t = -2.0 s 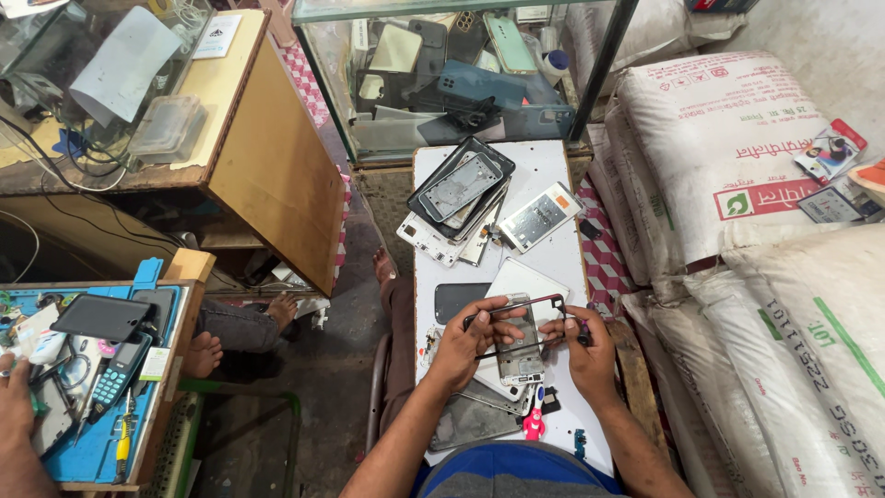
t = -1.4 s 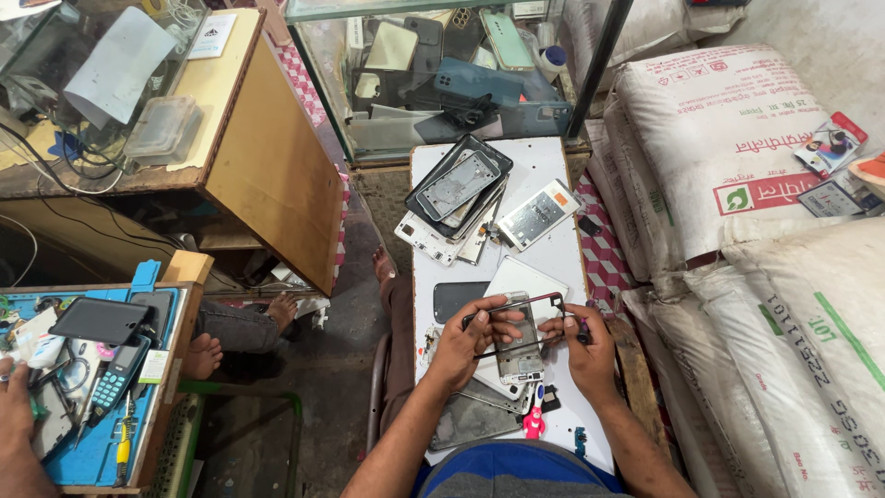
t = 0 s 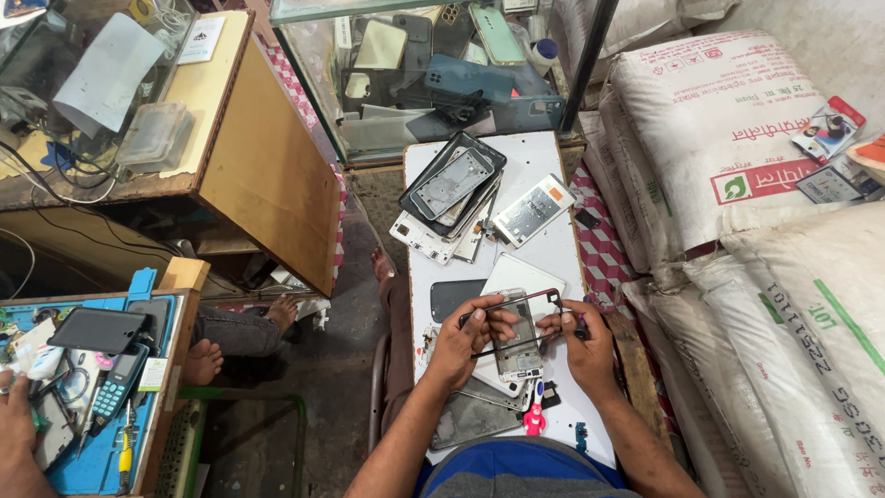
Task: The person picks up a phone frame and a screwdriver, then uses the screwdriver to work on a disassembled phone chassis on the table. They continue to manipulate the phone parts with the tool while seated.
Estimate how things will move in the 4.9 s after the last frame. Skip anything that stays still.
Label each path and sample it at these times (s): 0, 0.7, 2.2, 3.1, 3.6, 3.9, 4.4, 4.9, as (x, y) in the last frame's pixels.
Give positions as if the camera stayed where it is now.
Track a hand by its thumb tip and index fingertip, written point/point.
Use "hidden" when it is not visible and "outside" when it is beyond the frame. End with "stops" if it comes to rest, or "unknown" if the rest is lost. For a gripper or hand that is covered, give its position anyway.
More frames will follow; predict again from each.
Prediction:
thin black and red phone frame: (510, 322) (511, 322) (532, 332) (421, 176) (388, 108) (371, 72) (345, 20) hidden
pink and black screwdriver: hidden (581, 325) (614, 337) (615, 337) (616, 339) (615, 335) (611, 334) (597, 333)
left hand: (479, 308)/(501, 300) (479, 309)/(501, 300) (497, 326)/(514, 313) (375, 226)/(384, 196) unknown

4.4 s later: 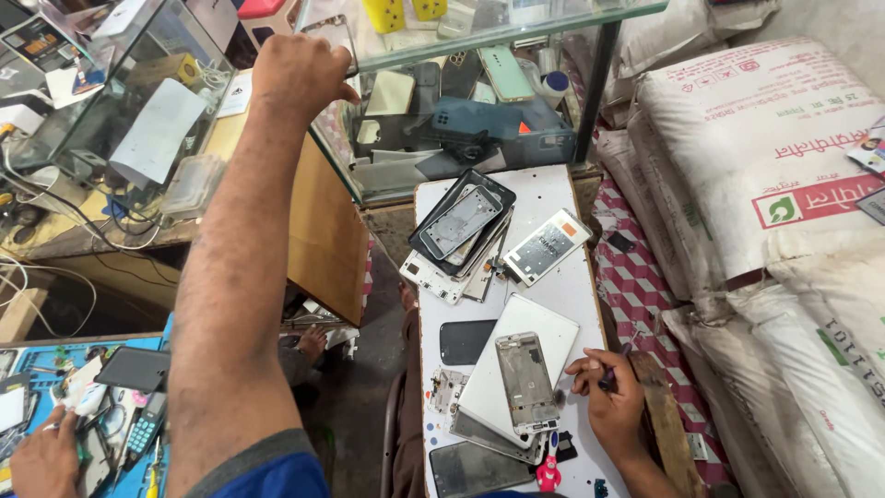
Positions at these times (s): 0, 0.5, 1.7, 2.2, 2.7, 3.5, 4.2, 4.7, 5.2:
pink and black screwdriver: (615, 369) (599, 368) (601, 342) (595, 345) (591, 347) (586, 346) (579, 361) (579, 350) (589, 355)
left hand: (355, 100)/(325, 70) (349, 220)/(319, 185) (402, 382)/(394, 394) (390, 386)/(396, 367) (391, 387)/(402, 364) (417, 396)/(407, 360) (434, 364)/(428, 340) (402, 352)/(402, 343) (388, 356)/(393, 341)
right hand: (590, 367)/(585, 354) (579, 363)/(575, 352) (582, 341)/(583, 332) (576, 343)/(577, 338) (572, 341)/(570, 337) (565, 339)/(565, 332) (557, 355)/(554, 347) (555, 345)/(557, 339) (565, 349)/(567, 347)

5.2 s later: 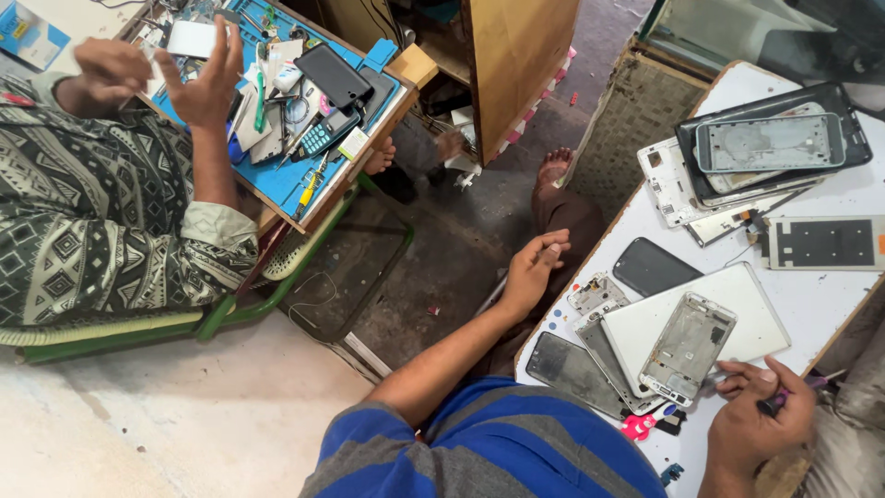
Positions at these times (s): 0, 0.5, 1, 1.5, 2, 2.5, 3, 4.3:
pink and black screwdriver: (788, 394) (783, 394) (757, 397) (788, 405) (770, 386) (762, 385) (741, 405) (707, 384)
left hand: (557, 247)/(567, 236) (649, 309)/(657, 264) (651, 318)/(660, 272) (665, 349)/(680, 300) (667, 358)/(687, 301) (663, 350)/(685, 301) (662, 342)/(690, 315) (660, 341)/(684, 325)
right hand: (764, 371)/(761, 369) (758, 371)/(759, 368) (741, 367)/(745, 365) (750, 386)/(750, 377) (738, 368)/(735, 359) (731, 373)/(727, 363) (747, 410)/(726, 373) (696, 370)/(713, 347)

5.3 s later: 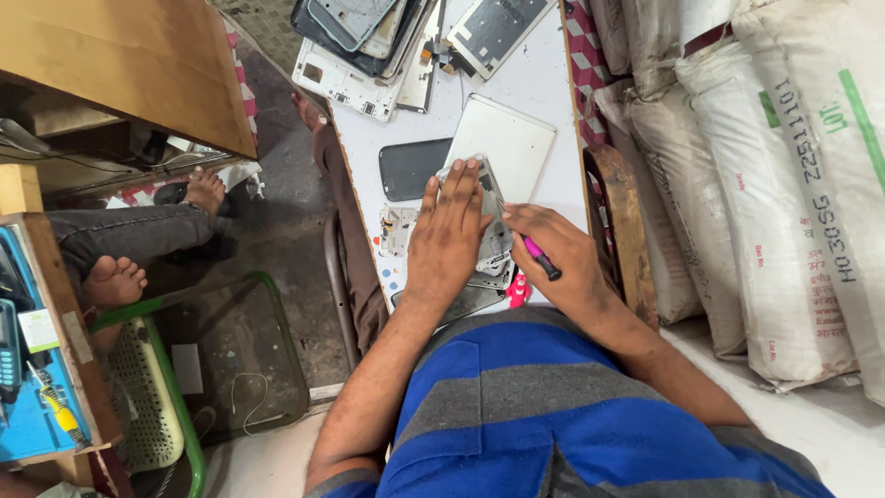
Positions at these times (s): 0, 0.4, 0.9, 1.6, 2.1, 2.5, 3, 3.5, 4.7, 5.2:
pink and black screwdriver: (530, 245) (532, 231) (531, 227) (539, 245) (535, 234) (537, 237) (538, 234) (540, 238) (541, 230) (546, 234)
right hand: (514, 237)/(508, 214) (516, 225)/(508, 203) (514, 221)/(505, 200) (520, 237)/(513, 217) (516, 223)/(509, 202) (519, 231)/(515, 208) (520, 230)/(515, 209) (522, 229)/(518, 206) stops

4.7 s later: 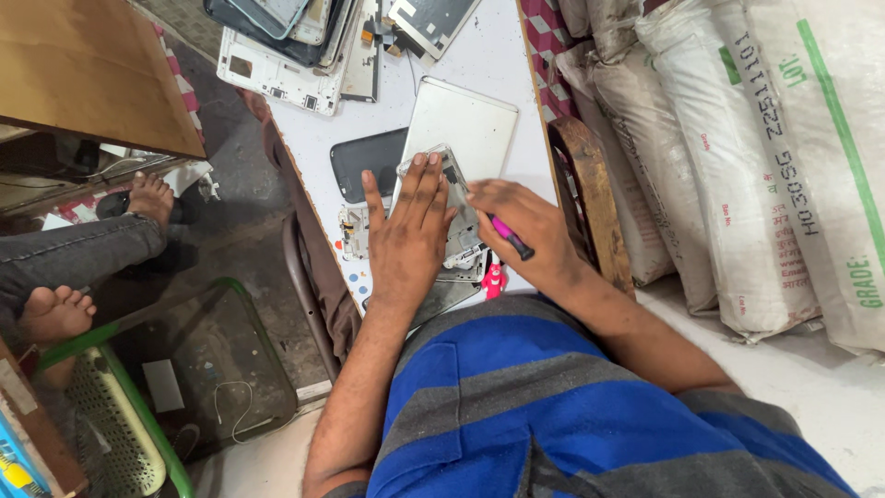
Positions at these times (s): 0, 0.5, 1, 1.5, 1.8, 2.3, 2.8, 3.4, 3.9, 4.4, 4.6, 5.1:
right hand: (479, 218)/(474, 199) (484, 222)/(477, 201) (482, 223)/(476, 202) (484, 219)/(475, 200) (482, 208)/(474, 191) (480, 207)/(472, 191) (474, 207)/(466, 190) (466, 199)/(458, 185) (479, 220)/(472, 204) (477, 202)/(469, 190) stops

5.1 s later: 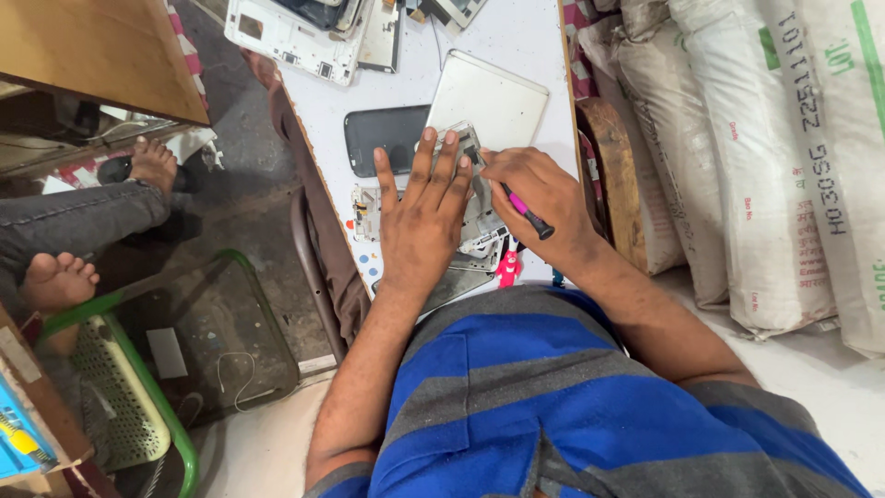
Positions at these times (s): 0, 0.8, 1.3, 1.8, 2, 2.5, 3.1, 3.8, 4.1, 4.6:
pink and black screwdriver: (516, 202) (505, 203) (535, 203) (531, 208) (529, 214) (520, 209) (530, 210) stops
right hand: (494, 185)/(487, 172) (484, 180)/(479, 168) (506, 195)/(509, 174) (505, 199)/(509, 188) (504, 203)/(509, 193) (496, 193)/(503, 185) (505, 199)/(508, 190) stops

